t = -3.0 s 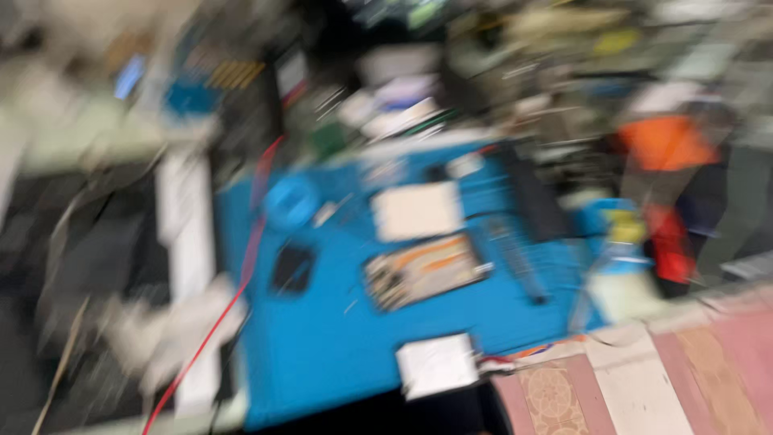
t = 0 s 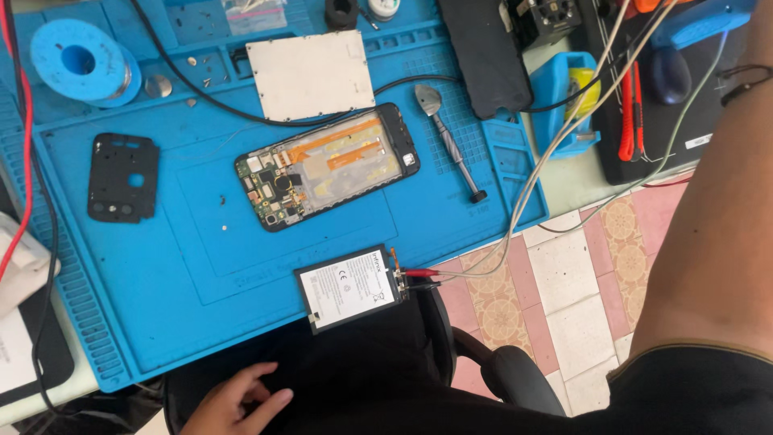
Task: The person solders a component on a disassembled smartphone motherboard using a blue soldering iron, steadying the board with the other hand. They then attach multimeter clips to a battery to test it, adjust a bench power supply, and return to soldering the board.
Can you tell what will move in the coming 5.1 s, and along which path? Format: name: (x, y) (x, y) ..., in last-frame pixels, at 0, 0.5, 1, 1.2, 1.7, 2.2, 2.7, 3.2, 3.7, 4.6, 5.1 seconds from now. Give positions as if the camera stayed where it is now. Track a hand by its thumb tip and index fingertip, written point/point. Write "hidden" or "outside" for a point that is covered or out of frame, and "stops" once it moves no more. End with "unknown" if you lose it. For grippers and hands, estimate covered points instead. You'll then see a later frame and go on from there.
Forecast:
red alligator clip: (420, 273) (420, 273) (420, 273) (420, 273) (418, 269) (415, 262) (385, 228) stops
red multimeter probe: hidden hidden hidden hidden hidden hidden hidden hidden (91, 410) outside (378, 430)
black multimeter probe: hidden hidden hidden hidden hidden hidden hidden hidden (193, 350) outside (266, 385)
phone battery with white label: (349, 288) (349, 288) (349, 288) (349, 288) (355, 282) (339, 284) (312, 276) stops
left hand: (287, 396)/(274, 363) (299, 388)/(285, 359) (314, 412)/(319, 382) outside/(346, 400) (364, 320)/(357, 252) (350, 318)/(334, 259) (375, 364)/(351, 310) (183, 382)/(100, 377) (110, 406)/(93, 410) outside outside/(315, 425)

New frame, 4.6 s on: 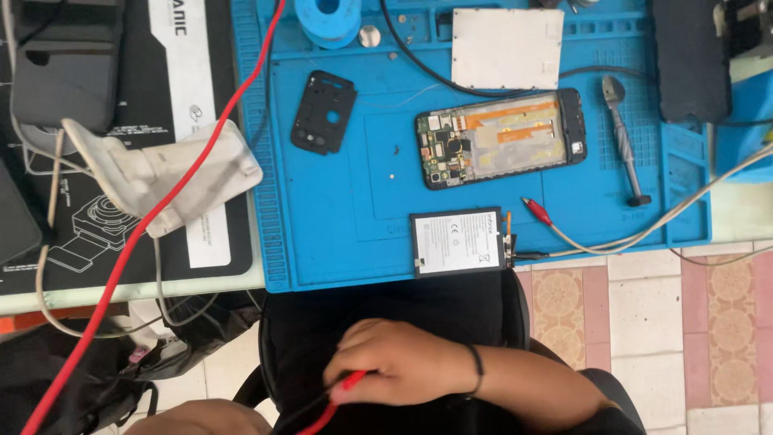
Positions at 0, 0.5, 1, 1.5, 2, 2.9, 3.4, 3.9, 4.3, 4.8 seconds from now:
red multimeter probe: (350, 382) (459, 402) (631, 279) (606, 274) (605, 274) (586, 262) (590, 257) (594, 252) (597, 251) (596, 245)
black multimeter probe: (316, 402) (365, 329) (417, 250) (466, 241) (472, 244) (482, 239) (492, 236) (497, 232) (500, 231) (502, 227)
left hand: outside/(253, 423) (398, 403)/(416, 375) (451, 264)/(414, 232) (493, 254)/(470, 227) (497, 255)/(471, 227) (501, 251)/(483, 234) (508, 247)/(489, 224) (512, 245)/(496, 224) (515, 243)/(498, 222) (518, 240)/(501, 220)
right hand: (337, 410)/(333, 391) (464, 398)/(436, 354) (620, 239)/(558, 255) (563, 238)/(556, 260) (551, 240)/(555, 264) (533, 240)/(547, 259) (541, 233)/(549, 249) (546, 231)/(551, 244) (546, 229)/(553, 244) (551, 224)/(557, 242)

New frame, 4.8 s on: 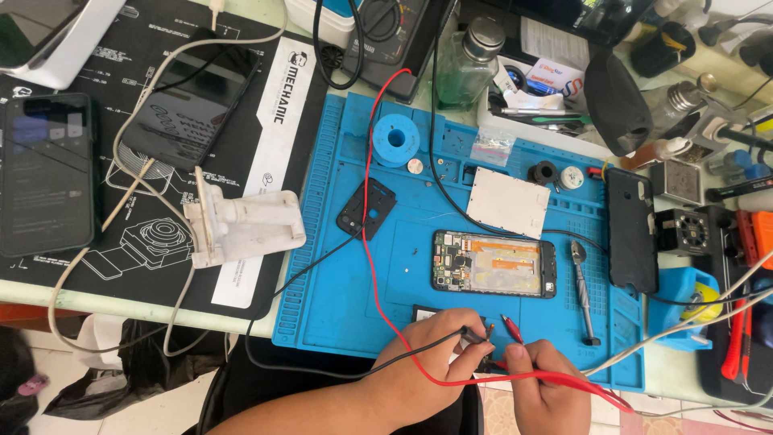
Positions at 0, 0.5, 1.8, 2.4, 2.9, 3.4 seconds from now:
red alligator clip: (511, 327) (511, 327) (513, 350) (515, 357) (512, 354) (508, 353)
red multimeter probe: (551, 377) (557, 389) (271, 375) (287, 372) (291, 377) (293, 377)
black multimeter probe: (475, 337) (473, 349) (391, 346) (412, 332) (412, 340) (415, 344)
left hand: (487, 353)/(475, 330) (484, 362)/(478, 342) (418, 398)/(396, 296) (410, 382)/(404, 304) (417, 383)/(410, 309) (419, 383)/(414, 315)
right hand: (514, 347)/(516, 366) (510, 357)/(514, 368) (518, 359)/(517, 350) (527, 372)/(519, 365) (521, 370)/(518, 363) (511, 367)/(508, 361)

